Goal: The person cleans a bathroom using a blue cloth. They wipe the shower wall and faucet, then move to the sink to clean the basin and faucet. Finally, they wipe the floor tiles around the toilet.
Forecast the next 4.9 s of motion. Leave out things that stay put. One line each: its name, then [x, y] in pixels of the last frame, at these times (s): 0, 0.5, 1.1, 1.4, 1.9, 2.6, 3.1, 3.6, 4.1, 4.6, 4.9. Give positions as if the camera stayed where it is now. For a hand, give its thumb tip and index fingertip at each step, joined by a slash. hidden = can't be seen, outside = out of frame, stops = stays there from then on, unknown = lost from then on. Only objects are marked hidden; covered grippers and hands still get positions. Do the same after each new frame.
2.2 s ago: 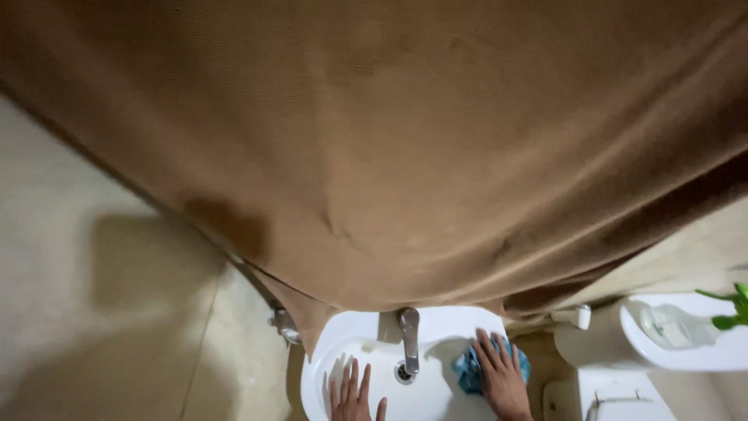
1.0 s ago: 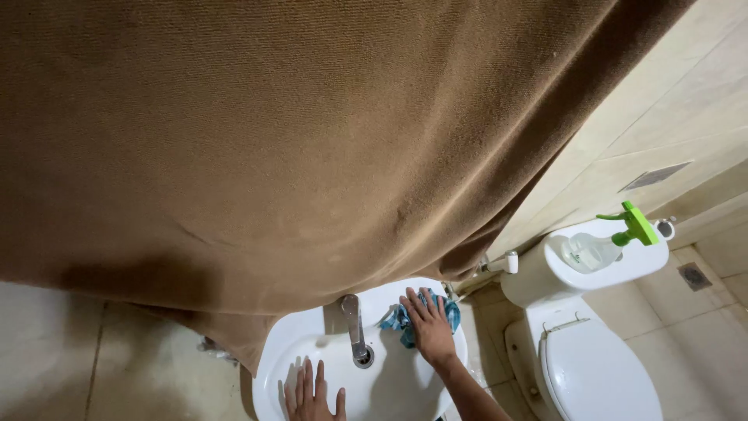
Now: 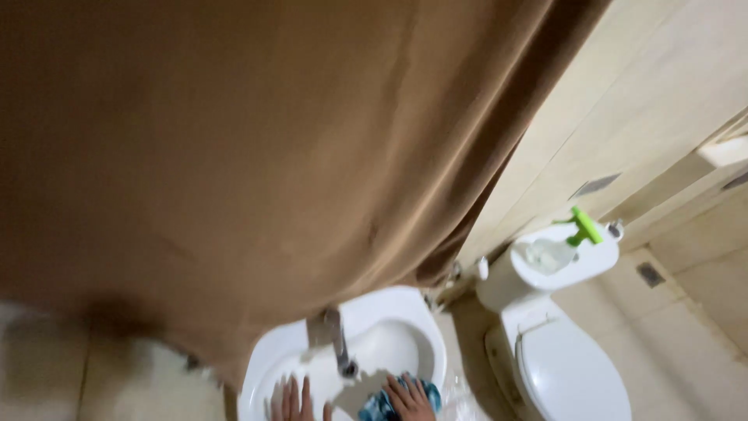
blue patterned cloth: [397, 401] [411, 402] [378, 416] [423, 381] [379, 415] [389, 414] [419, 385] [395, 405] [394, 411] [412, 388] [396, 409]
right hand: [393, 403]/[386, 385] outside/[401, 386] outside/[372, 401] [415, 393]/[419, 378] outside/[371, 412] outside/[383, 420] [405, 393]/[395, 385] outside/[385, 417] outside/[382, 415] [406, 404]/[406, 400] [386, 420]/[384, 411]

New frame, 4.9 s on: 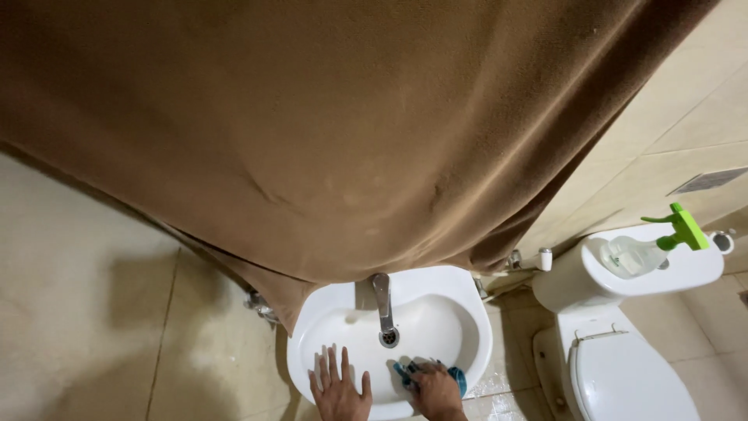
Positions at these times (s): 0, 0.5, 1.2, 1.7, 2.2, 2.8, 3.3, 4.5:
blue patterned cloth: [428, 375] [447, 360] [455, 354] [425, 371] [427, 374] [459, 356] [420, 373] [449, 362]
right hand: [416, 383]/[415, 374] [438, 371]/[434, 365] [449, 367]/[444, 357] [422, 381]/[417, 369] [424, 386]/[423, 375] [452, 367]/[454, 363] [412, 385]/[417, 373] [442, 372]/[443, 369]

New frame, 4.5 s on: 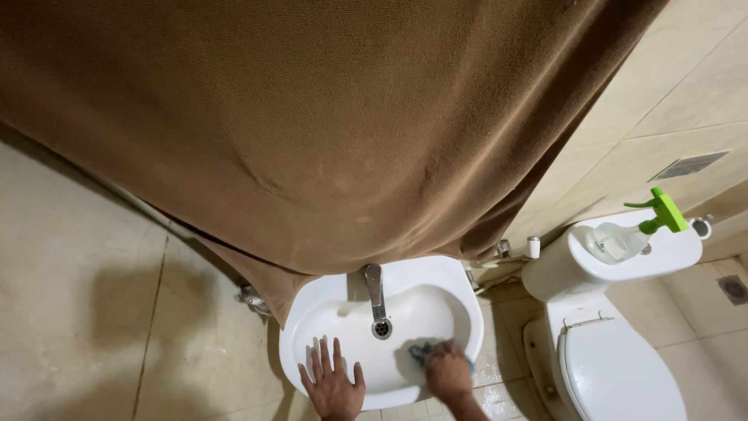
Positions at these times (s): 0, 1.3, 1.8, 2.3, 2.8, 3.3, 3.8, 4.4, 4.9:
blue patterned cloth: [436, 354] [431, 351] [399, 370] [426, 355] [427, 355] [376, 372] [439, 353] [419, 358] [392, 371]
right hand: [430, 364]/[430, 362] [431, 364]/[433, 360] [395, 380]/[397, 371] [419, 367]/[421, 361] [423, 367]/[423, 352] [378, 392]/[373, 375] [427, 366]/[433, 358] [414, 375]/[410, 363] [384, 389]/[376, 368]

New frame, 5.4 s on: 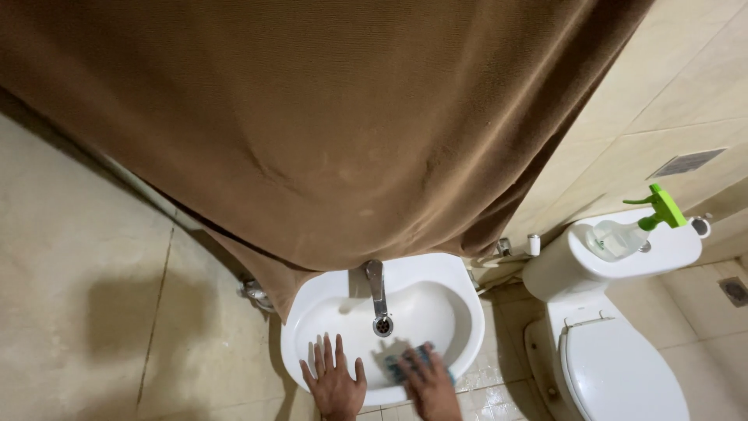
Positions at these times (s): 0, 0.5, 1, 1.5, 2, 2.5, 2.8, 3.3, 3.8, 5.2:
blue patterned cloth: [416, 365] [440, 352] [400, 368] [395, 374] [439, 355] [430, 357] [405, 373] [441, 347] [393, 369] [404, 375]
right hand: [404, 381]/[399, 359] [429, 372]/[423, 345] [398, 392]/[393, 367] [388, 393]/[383, 369] [425, 377]/[420, 351] [424, 384]/[419, 359] [401, 392]/[394, 368] [433, 370]/[430, 343] [400, 393]/[394, 371] [403, 399]/[395, 377]

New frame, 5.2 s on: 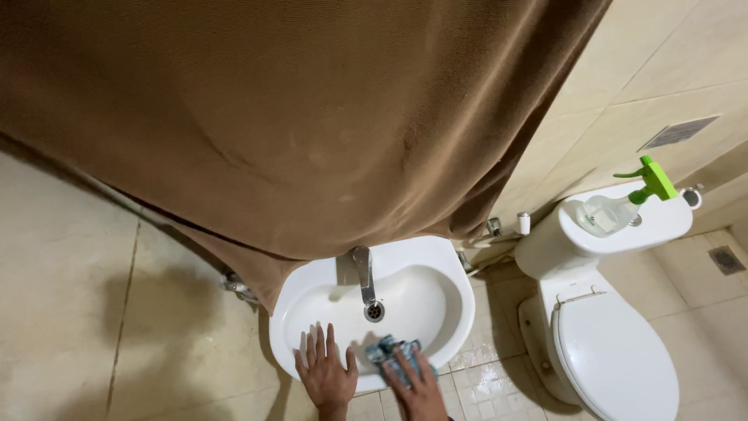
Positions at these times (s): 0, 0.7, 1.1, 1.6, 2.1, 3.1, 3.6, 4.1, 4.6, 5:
blue patterned cloth: [397, 358] [409, 349] [416, 346] [388, 361] [435, 331] [381, 369] [437, 329] [398, 357] [396, 359] [427, 344]
right hand: [397, 381]/[388, 361] [407, 375]/[399, 353] [417, 370]/[407, 350] [384, 385]/[376, 366] [429, 357]/[422, 331] [381, 388]/[375, 370] [437, 357]/[428, 333] [406, 380]/[396, 356] [391, 379]/[382, 357] [423, 368]/[414, 346]

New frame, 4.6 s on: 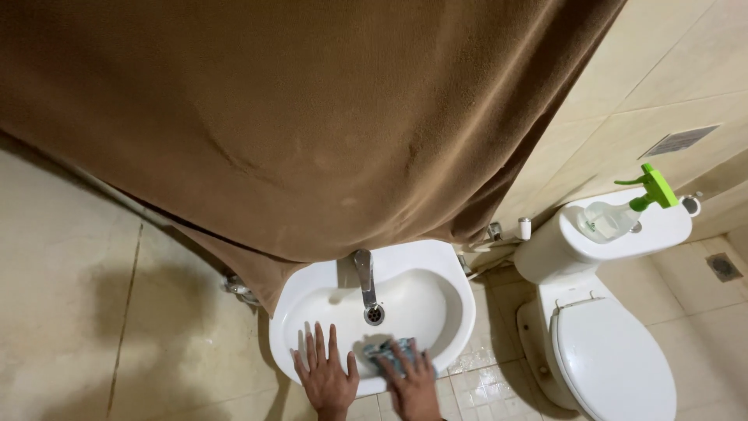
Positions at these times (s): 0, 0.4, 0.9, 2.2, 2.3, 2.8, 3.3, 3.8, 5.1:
blue patterned cloth: [395, 357] [426, 342] [388, 354] [435, 339] [443, 325] [449, 309] [457, 264] [457, 272] hidden
left hand: [350, 355]/[330, 325] [350, 354]/[330, 325] [350, 350]/[328, 325] [419, 345]/[403, 312] [422, 337]/[406, 307] [425, 324]/[404, 296] stops
right hand: [391, 377]/[382, 355] [422, 366]/[414, 343] [399, 377]/[385, 356] [439, 366]/[426, 339] [447, 347]/[438, 322] [454, 330]/[448, 305] [461, 287]/[449, 261] [462, 295]/[452, 269] unknown

